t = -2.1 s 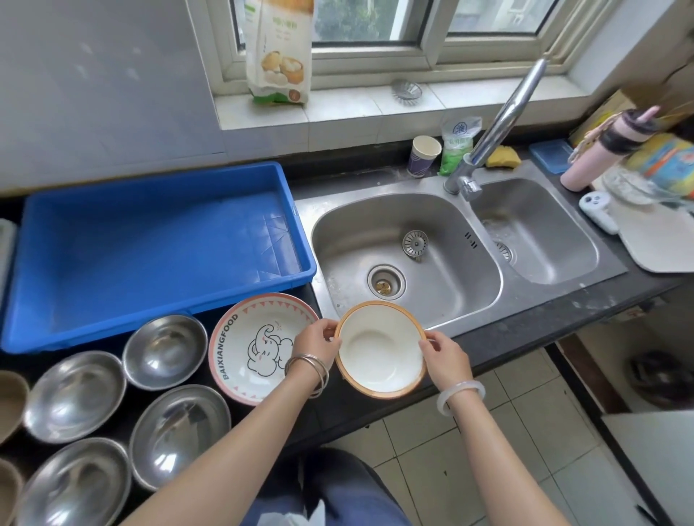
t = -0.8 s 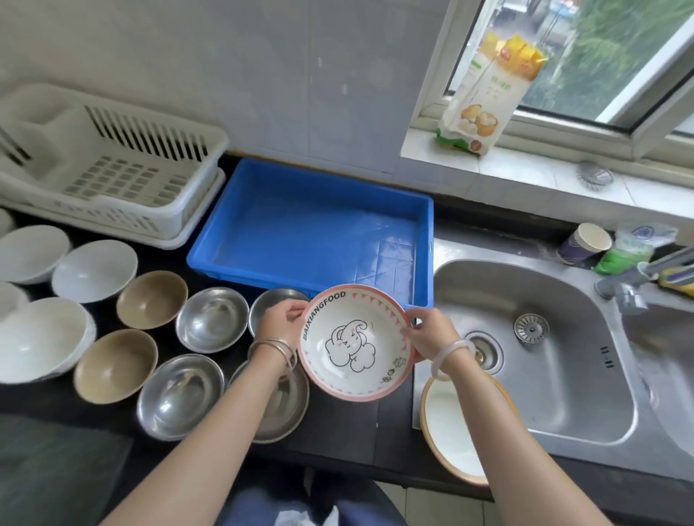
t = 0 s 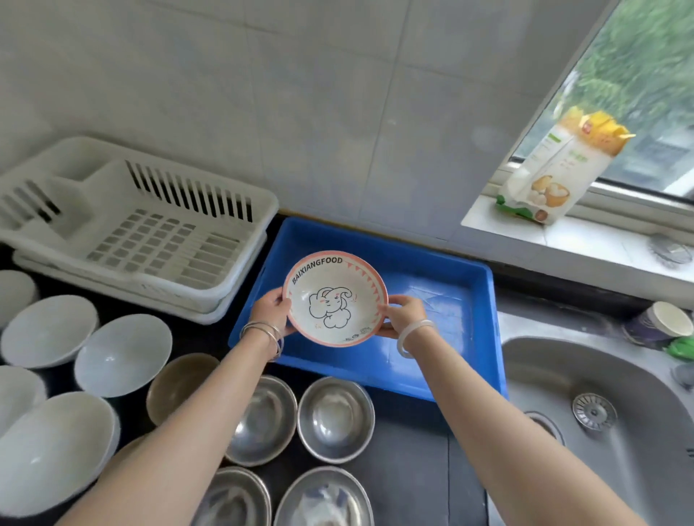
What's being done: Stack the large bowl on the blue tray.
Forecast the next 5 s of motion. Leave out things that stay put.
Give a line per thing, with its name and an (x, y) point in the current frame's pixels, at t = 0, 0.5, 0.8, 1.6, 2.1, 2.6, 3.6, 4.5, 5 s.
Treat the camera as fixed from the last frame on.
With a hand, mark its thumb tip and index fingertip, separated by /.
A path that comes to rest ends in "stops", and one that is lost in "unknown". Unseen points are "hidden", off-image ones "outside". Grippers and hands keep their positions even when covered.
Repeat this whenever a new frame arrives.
pink-rimmed elephant bowl: (335, 298) (323, 297) (322, 297) (318, 269) (322, 302) stops
orange-rimmed large bowl: outside outside outside outside outside outside (444, 376) (319, 264) (321, 266)
left hand: (288, 302)/(297, 290) (283, 303)/(291, 289) (291, 319)/(291, 306) (292, 294)/(293, 289) (350, 338)/(346, 329) outside/(514, 506) (382, 355)/(382, 351) (286, 272)/(285, 268) (288, 274)/(281, 267)
right hand: (378, 311)/(378, 301) (365, 305)/(366, 299) (360, 314)/(354, 311) (351, 291)/(349, 290) (411, 321)/(401, 319) outside (480, 372)/(470, 374) (361, 266)/(350, 265) (361, 268)/(357, 265)

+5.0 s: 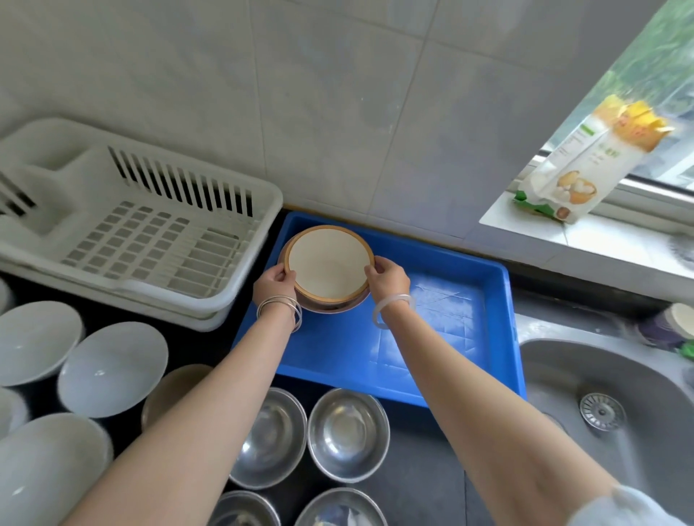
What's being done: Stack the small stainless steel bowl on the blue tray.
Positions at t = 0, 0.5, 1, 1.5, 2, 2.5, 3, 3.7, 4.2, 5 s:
small stainless steel bowl: (348, 435) (348, 435) (348, 432) (378, 456) (386, 506) (385, 500) (431, 355) (416, 301) (412, 276) (420, 286)
small stainless steel bowl: (340, 510) (340, 510) outside (364, 522) outside outside (419, 391) (406, 333) (404, 306) (411, 305)
left hand: (292, 274)/(285, 266) (307, 404)/(306, 398) (305, 514)/(322, 493) (329, 500)/(333, 487) (338, 478)/(340, 465) (346, 477)/(347, 464) (391, 342)/(389, 335) (386, 304)/(385, 301) (389, 288)/(387, 286) (356, 361)/(353, 346)
right hand: (372, 268)/(367, 264) (400, 346)/(391, 350) (383, 440)/(377, 443) (419, 457)/(410, 465) (417, 486)/(420, 488) (414, 482)/(410, 467) (462, 344)/(451, 341) (441, 307)/(435, 306) (433, 289)/(429, 288) (423, 340)/(413, 338)

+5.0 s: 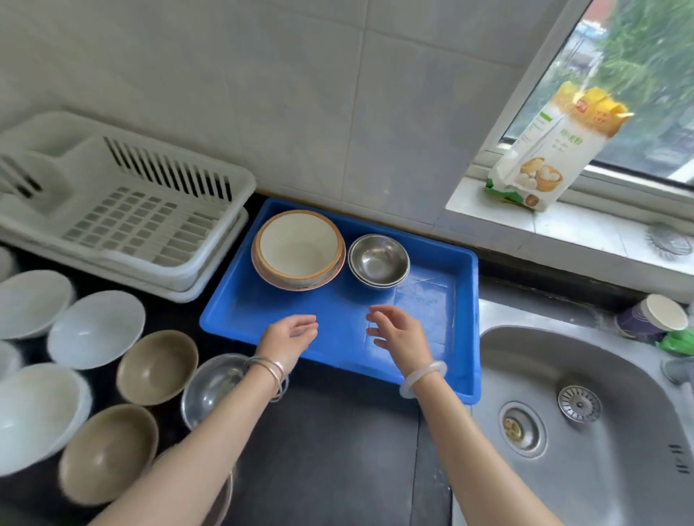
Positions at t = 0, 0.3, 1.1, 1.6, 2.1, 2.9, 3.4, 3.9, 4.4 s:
small stainless steel bowl: (214, 388) (214, 388) (266, 404) (301, 431) (272, 447) (365, 321) (384, 276) stops
small stainless steel bowl: (220, 499) (220, 499) (196, 504) (259, 408) (271, 405) (365, 283) (385, 249) (382, 254) (383, 255)
left hand: (314, 331)/(315, 319) (218, 422)/(222, 402) (188, 446)/(207, 440) (220, 398)/(230, 387) (235, 401)/(239, 378) (329, 276)/(332, 271) (357, 251)/(358, 242) (359, 261)/(350, 241) (342, 281)/(340, 266)
right hand: (376, 314)/(367, 311) (291, 389)/(285, 383) (297, 411)/(288, 408) (300, 410)/(294, 403) (305, 395)/(298, 396) (398, 284)/(387, 287) (416, 253)/(403, 255) (411, 260)/(402, 264) (414, 267)/(414, 263)

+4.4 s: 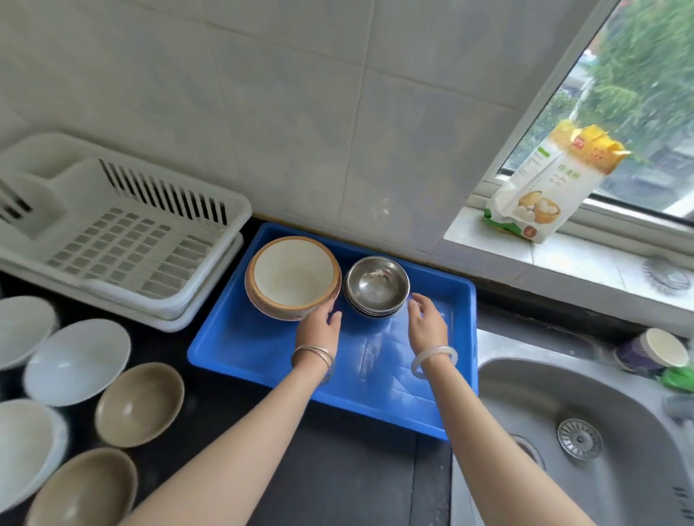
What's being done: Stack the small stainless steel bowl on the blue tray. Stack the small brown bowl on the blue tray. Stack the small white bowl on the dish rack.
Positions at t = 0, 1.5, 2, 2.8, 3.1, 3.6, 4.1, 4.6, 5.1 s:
small brown bowl: (140, 403) (161, 465) (168, 468) (404, 348) (434, 333) (434, 303) stops
small brown bowl: (82, 491) (180, 500) (192, 499) hidden hidden hidden hidden hidden hidden
left hand: (337, 312)/(336, 296) (109, 487)/(126, 473) (130, 493)/(138, 470) (376, 351)/(376, 337) (411, 341)/(408, 331) (418, 322)/(424, 311) (416, 325)/(409, 311) (326, 353)/(329, 337) (39, 469)/(16, 445)
right hand: (411, 299)/(411, 294) (201, 438)/(197, 435) (198, 454)/(207, 431) (427, 369)/(419, 365) (448, 360)/(445, 352) (448, 330)/(439, 323) (443, 326)/(442, 323) (376, 351)/(369, 342) (133, 386)/(139, 374)

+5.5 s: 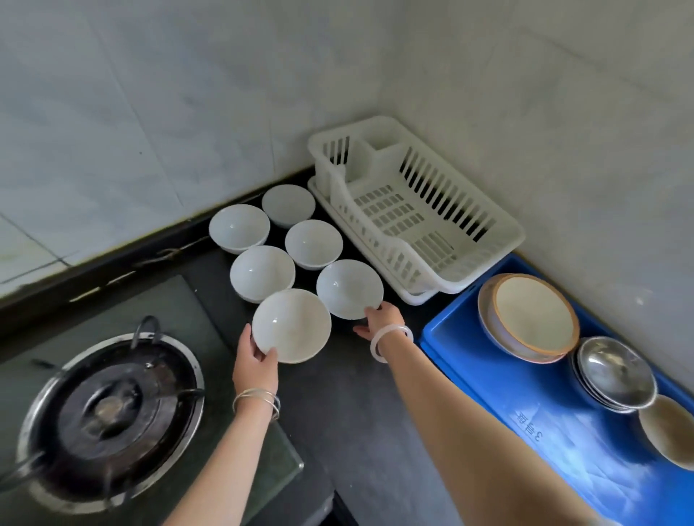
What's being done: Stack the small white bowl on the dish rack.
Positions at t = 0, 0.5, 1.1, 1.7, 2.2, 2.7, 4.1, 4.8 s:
small white bowl: (349, 289) (334, 284) (291, 325) (293, 325) (365, 213) (409, 172) (398, 177) (398, 177)
small white bowl: (291, 325) (291, 330) (265, 303) (313, 278) (361, 254) (405, 203) (391, 201) (391, 201)
left hand: (272, 352)/(251, 322) (264, 344)/(258, 325) (260, 338)/(261, 321) (259, 331)/(263, 318) (326, 213)/(327, 205) (381, 173)/(385, 167) (349, 184)/(349, 179) (239, 291)/(231, 277)
right hand: (367, 315)/(365, 306) (365, 307)/(357, 305) (329, 325)/(324, 328) (321, 331)/(317, 319) (394, 228)/(391, 217) (428, 186)/(425, 189) (405, 175)/(389, 182) (332, 262)/(331, 261)

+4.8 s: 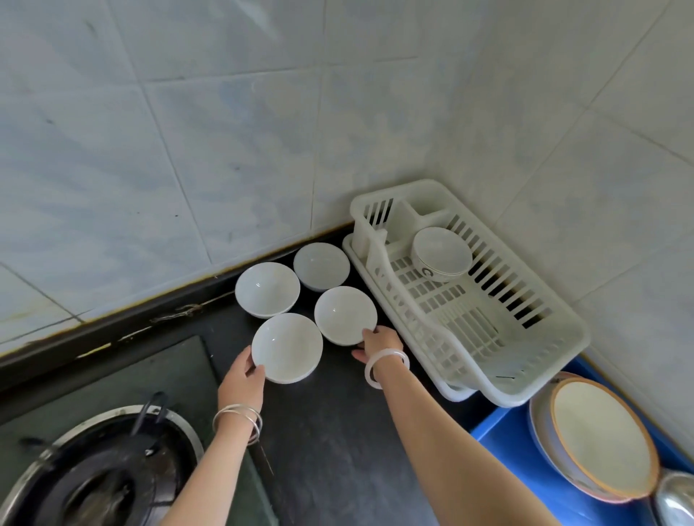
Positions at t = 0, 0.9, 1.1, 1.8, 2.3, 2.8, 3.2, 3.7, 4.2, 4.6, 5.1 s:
small white bowl: (346, 314) (289, 340) (289, 342) (316, 323) (467, 267) (498, 311) (501, 311) (507, 310) (498, 310) stops
small white bowl: (286, 347) (283, 378) (286, 380) (306, 361) (456, 303) (485, 340) (488, 339) (493, 337) (481, 335) stops
small white bowl: (322, 266) (322, 266) (322, 266) (322, 266) (322, 266) (322, 266) (322, 266) (322, 266) (322, 266) (321, 265) (293, 256)
left hand: (259, 367)/(252, 346) (247, 347)/(258, 345) (258, 353)/(257, 345) (277, 321)/(282, 311) (428, 262)/(441, 260) (466, 303)/(461, 305) (474, 305)/(472, 305) (470, 292)/(476, 298) (309, 291)/(304, 277) (254, 311)/(230, 289) (247, 302)/(243, 289)
right hand: (363, 339)/(362, 335) (325, 338)/(321, 344) (322, 343)/(320, 348) (344, 333)/(342, 311) (500, 262)/(493, 270) (524, 291)/(517, 314) (520, 299)/(517, 316) (525, 294)/(522, 290) (368, 286)/(359, 290) (336, 281)/(337, 285) (321, 268)/(317, 268)

